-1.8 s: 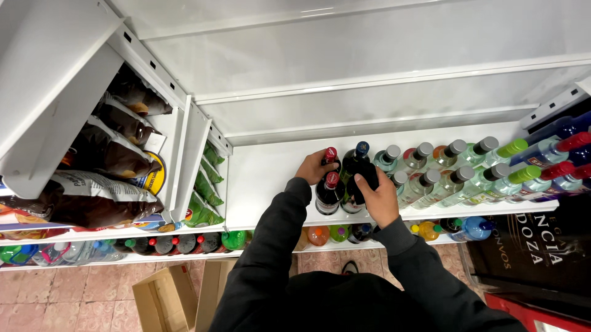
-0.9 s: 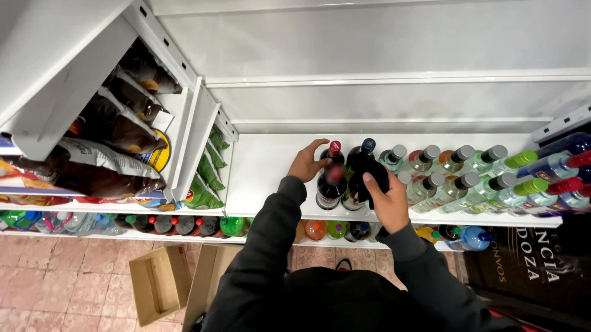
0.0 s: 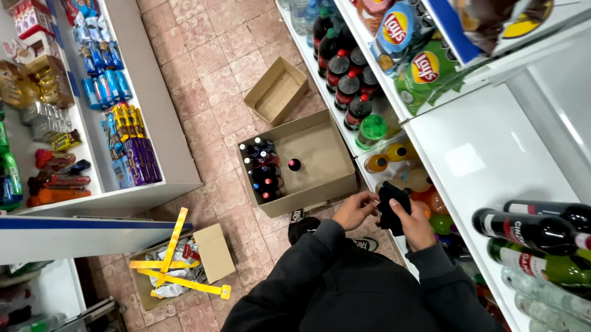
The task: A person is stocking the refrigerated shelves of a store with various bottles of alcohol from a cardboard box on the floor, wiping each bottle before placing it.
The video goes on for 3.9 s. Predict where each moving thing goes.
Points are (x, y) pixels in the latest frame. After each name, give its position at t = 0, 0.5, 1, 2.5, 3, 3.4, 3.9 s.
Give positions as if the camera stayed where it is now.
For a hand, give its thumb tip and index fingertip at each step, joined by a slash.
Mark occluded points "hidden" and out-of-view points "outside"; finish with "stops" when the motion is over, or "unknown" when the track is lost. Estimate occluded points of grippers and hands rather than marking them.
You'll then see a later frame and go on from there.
black cloth: (392, 207) (337, 204) (315, 195) (323, 199) (344, 191) (357, 148) (367, 175)
red-capped Cinzano vermouth bottle with white and blue label: (295, 165) (295, 165) (295, 165) (313, 170) (339, 158) (351, 142) (359, 148)
left hand: (376, 205)/(380, 201) (304, 200)/(309, 201) (284, 200)/(282, 199) (301, 132)/(302, 134) (349, 110)/(338, 125) (371, 109)/(359, 128) (368, 96)/(363, 113)
right hand: (388, 199)/(385, 199) (333, 194)/(337, 196) (311, 186)/(322, 193) (337, 182)/(329, 182) (365, 171)/(353, 166) (364, 154)/(377, 139) (341, 182)/(392, 165)

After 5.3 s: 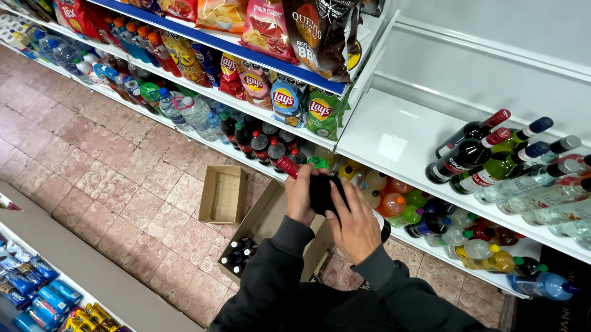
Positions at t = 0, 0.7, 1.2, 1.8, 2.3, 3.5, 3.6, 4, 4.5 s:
black cloth: (325, 194) (331, 189) (365, 207) (376, 213) (388, 194) (421, 142) (425, 140) (454, 148) (412, 216)
red-capped Cinzano vermouth bottle with white and blue label: (332, 199) (337, 208) (347, 211) (356, 212) (369, 198) (388, 218) (388, 218) (383, 213) (405, 187)
left hand: (316, 164)/(320, 175) (318, 166)/(320, 174) (349, 153)/(344, 173) (357, 152)/(350, 167) (382, 194)/(369, 174) (394, 212)/(395, 204) (403, 216)/(395, 202) (401, 220)/(387, 194) (425, 204)/(410, 175)
right hand: (329, 211)/(327, 186) (327, 197)/(336, 176) (351, 183)/(333, 197) (373, 213)/(343, 221) (376, 201)/(363, 191) (407, 144)/(403, 157) (405, 140)/(403, 151) (459, 144)/(435, 142) (385, 220)/(406, 188)

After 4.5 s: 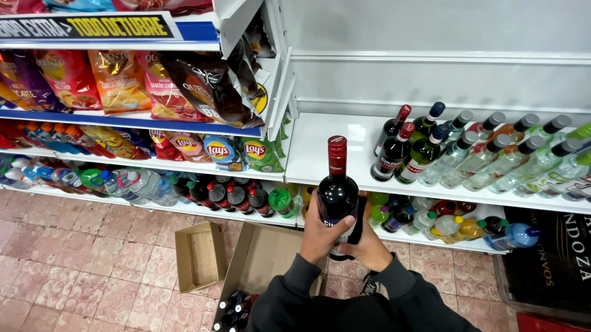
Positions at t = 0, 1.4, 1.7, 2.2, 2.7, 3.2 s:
black cloth: (356, 226) (439, 144) (443, 138) (440, 134) (434, 133) (425, 135)
red-capped Cinzano vermouth bottle with white and blue label: (337, 203) (387, 114) (373, 108) (373, 113) (387, 113) (396, 113)
left hand: (353, 216)/(335, 191) (400, 104)/(397, 97) (383, 98)/(378, 93) (382, 106)/(377, 101) (394, 108)/(391, 103) (406, 109)/(403, 105)
right hand: (332, 239)/(343, 200) (419, 150)/(428, 138) (430, 140)/(434, 132) (429, 137)/(430, 131) (425, 131)/(426, 131) (417, 135)/(423, 129)

